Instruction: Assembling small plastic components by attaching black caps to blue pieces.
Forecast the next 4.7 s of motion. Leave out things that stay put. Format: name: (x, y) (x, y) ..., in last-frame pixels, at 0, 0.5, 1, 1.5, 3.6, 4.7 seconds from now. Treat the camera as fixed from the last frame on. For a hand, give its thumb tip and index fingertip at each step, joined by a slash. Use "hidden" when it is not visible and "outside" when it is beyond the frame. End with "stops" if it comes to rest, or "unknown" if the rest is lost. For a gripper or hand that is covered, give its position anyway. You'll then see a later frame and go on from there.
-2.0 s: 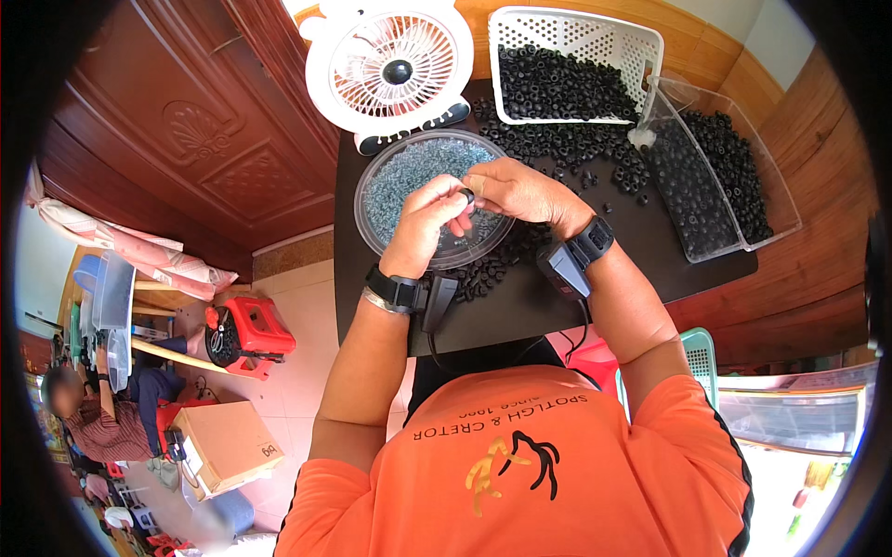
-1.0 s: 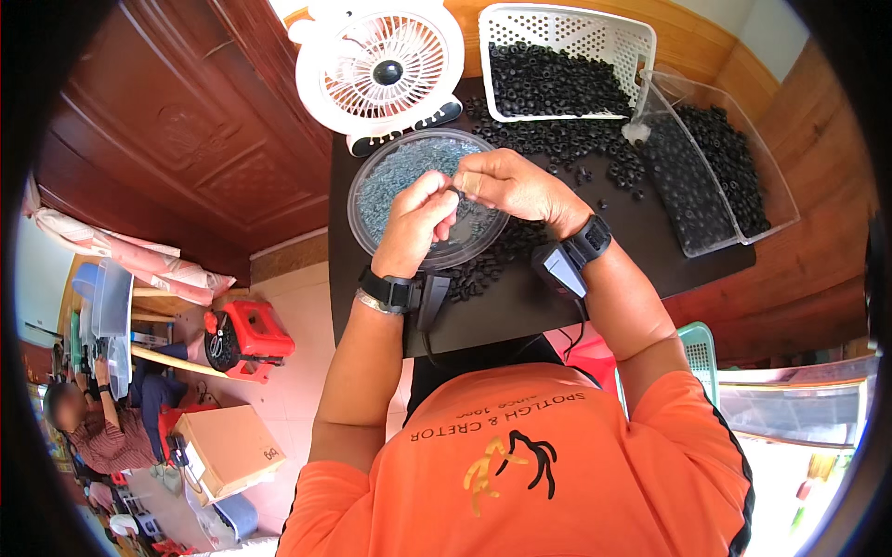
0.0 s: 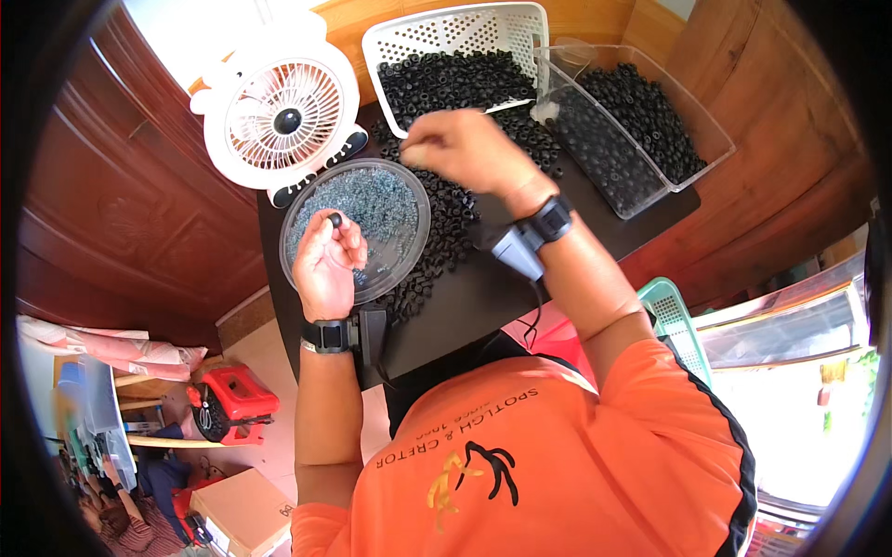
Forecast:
small black plastic cap: (334, 219) (345, 215) (363, 215) (360, 214) (389, 223) (377, 221)
small black plastic cap: hidden hidden (392, 165) (357, 196) (382, 209) (371, 213)
left hand: (326, 220)/(342, 221) (334, 219)/(351, 217) (355, 217)/(371, 217) (351, 217)/(370, 215) (380, 224)/(390, 224) (370, 223)/(386, 227)
right hand: (415, 155)/(417, 147) (509, 170)/(509, 161) (402, 168)/(391, 160) (365, 195)/(353, 191) (393, 203)/(382, 203) (377, 210)/(371, 206)

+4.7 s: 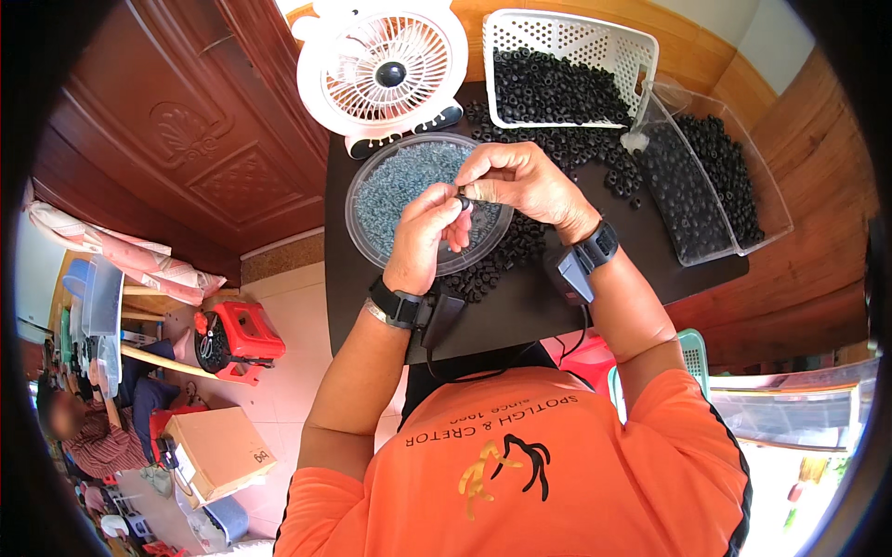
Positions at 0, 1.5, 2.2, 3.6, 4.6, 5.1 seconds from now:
small black plastic cap: (463, 201) (451, 195) (445, 201) hidden hidden hidden
small black plastic cap: hidden hidden hidden hidden (598, 168) (473, 192)
left hand: (456, 201)/(469, 209) (433, 191)/(455, 200) (433, 190)/(453, 198) (425, 183)/(443, 200) (437, 186)/(450, 200) (457, 193)/(470, 189)
right hand: (469, 190)/(463, 184) (458, 207)/(456, 182) (447, 213)/(453, 185) (601, 94)/(614, 95) (605, 172)/(603, 162) (484, 205)/(469, 175)

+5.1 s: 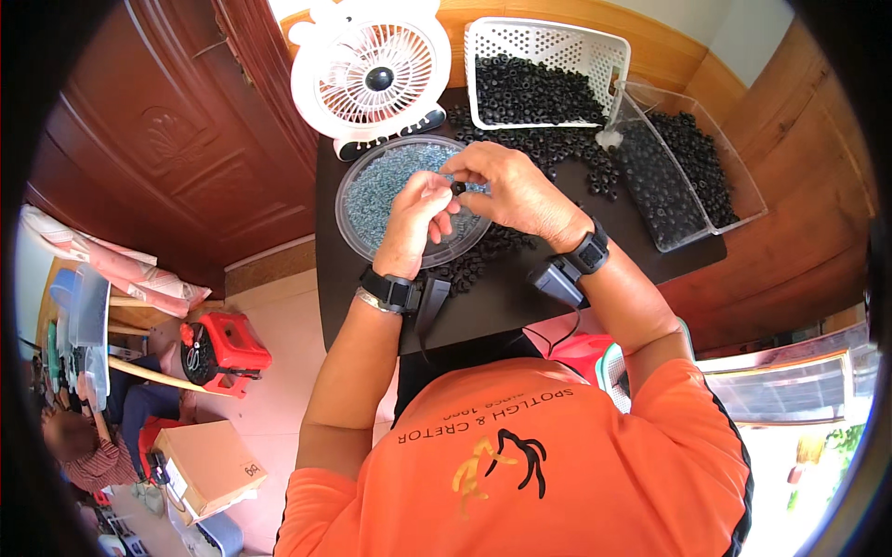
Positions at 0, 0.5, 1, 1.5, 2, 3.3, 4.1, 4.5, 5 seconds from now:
small black plastic cap: (457, 187) (420, 179) (388, 171) (437, 183) (441, 188) (438, 186) (451, 191) (455, 196) (456, 203)
small black plastic cap: hidden hidden hidden hidden hidden hidden (455, 174) (457, 186) (457, 193)
left hand: (442, 188)/(454, 185) (415, 177)/(427, 181) (376, 169)/(389, 178) (429, 184)/(439, 186) (434, 187)/(447, 187) (432, 188)/(442, 188) (444, 191)/(454, 194) (446, 194)/(454, 197) (447, 199)/(456, 205)
right hand: (468, 198)/(454, 170) (436, 184)/(426, 167) (442, 226)/(440, 219) (447, 161)/(440, 164) (441, 173)/(433, 175) (535, 165)/(537, 164) (465, 175)/(451, 166) (465, 185)/(454, 181) (464, 195)/(455, 187)

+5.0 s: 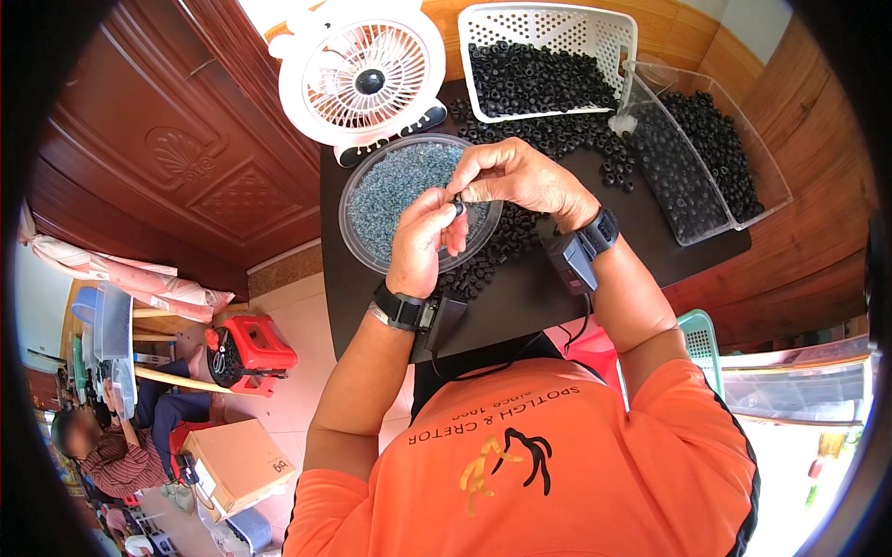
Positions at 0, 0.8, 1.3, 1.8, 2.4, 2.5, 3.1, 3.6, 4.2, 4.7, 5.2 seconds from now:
small black plastic cap: (459, 207) (455, 202) (453, 196) (450, 201) (433, 196) (434, 196) (431, 199) (436, 197) (431, 201) (436, 198) (428, 200)
small black plastic cap: (457, 198) (449, 190) (456, 172) (446, 191) (430, 187) (430, 188) stops
left hand: (448, 204)/(459, 209) (446, 201)/(456, 206) (447, 198)/(455, 199) (445, 199)/(456, 201) (418, 195)/(434, 190) (416, 196)/(434, 189) (415, 191)/(440, 192) (414, 195)/(454, 210) (411, 193)/(439, 194) (422, 191)/(444, 204) (412, 190)/(434, 202)
right hand: (465, 200)/(455, 191) (454, 186)/(451, 188) (463, 174)/(457, 170) (453, 189)/(449, 186) (437, 210)/(428, 182) (442, 210)/(424, 181) (437, 217)/(431, 184) (440, 208)/(442, 183) (434, 211)/(429, 183) (439, 210)/(438, 185) (430, 207)/(430, 189)

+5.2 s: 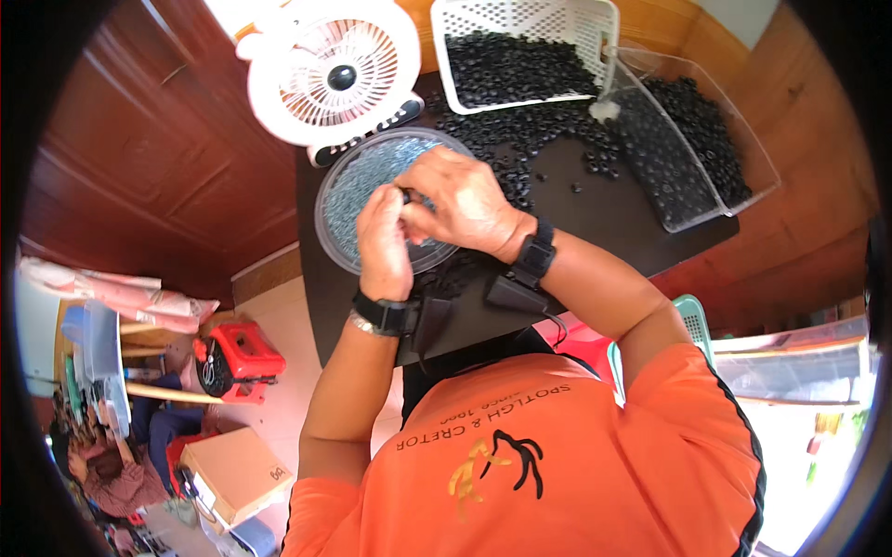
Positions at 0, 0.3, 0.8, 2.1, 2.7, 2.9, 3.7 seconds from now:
small black plastic cap: hidden hidden hidden (427, 192) (428, 192) (403, 182) (381, 181)
left hand: (389, 188)/(412, 199) (377, 187)/(404, 191) (383, 186)/(405, 190) (417, 191)/(430, 191) (418, 193)/(432, 191) (392, 186)/(410, 182) (373, 182)/(386, 184)
right hand: (407, 205)/(407, 186) (522, 81)/(538, 64) (573, 135)/(571, 126) (430, 207)/(426, 184) (435, 207)/(430, 184) (441, 191)/(439, 177) (426, 213)/(427, 205)

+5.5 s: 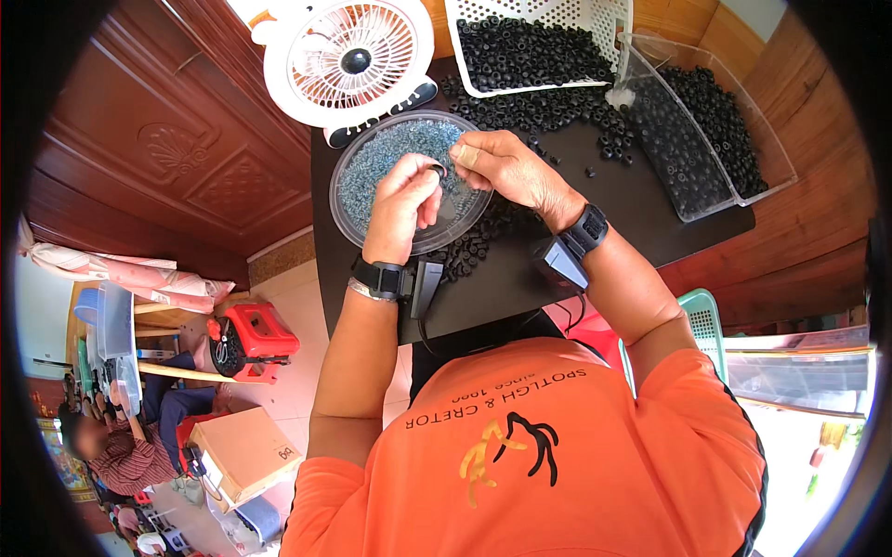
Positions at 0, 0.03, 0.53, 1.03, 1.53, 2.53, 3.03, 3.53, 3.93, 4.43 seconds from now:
small black plastic cap: (439, 170) (441, 171) (449, 179) (445, 190) (402, 172) (449, 281) (455, 297) (440, 280) stops
small black plastic cap: hidden hidden hidden hidden hidden (535, 183) (454, 268) (446, 259) (441, 275) (445, 273)
left hand: (430, 170)/(439, 174) (433, 172)/(441, 175) (448, 179)/(453, 183) (441, 182)/(450, 186) (386, 173)/(411, 170) (441, 286)/(455, 278) (442, 301)/(460, 292) (429, 286)/(446, 276) (431, 289)/(448, 272) (437, 283)/(457, 270)
right hand: (453, 152)/(464, 176) (453, 151)/(465, 177) (456, 172)/(476, 194) (443, 172)/(473, 199) (560, 150)/(571, 143) (538, 181)/(535, 178) (464, 270)/(444, 259) (457, 257)/(436, 252) (454, 270)/(437, 272) (454, 280)/(439, 269)

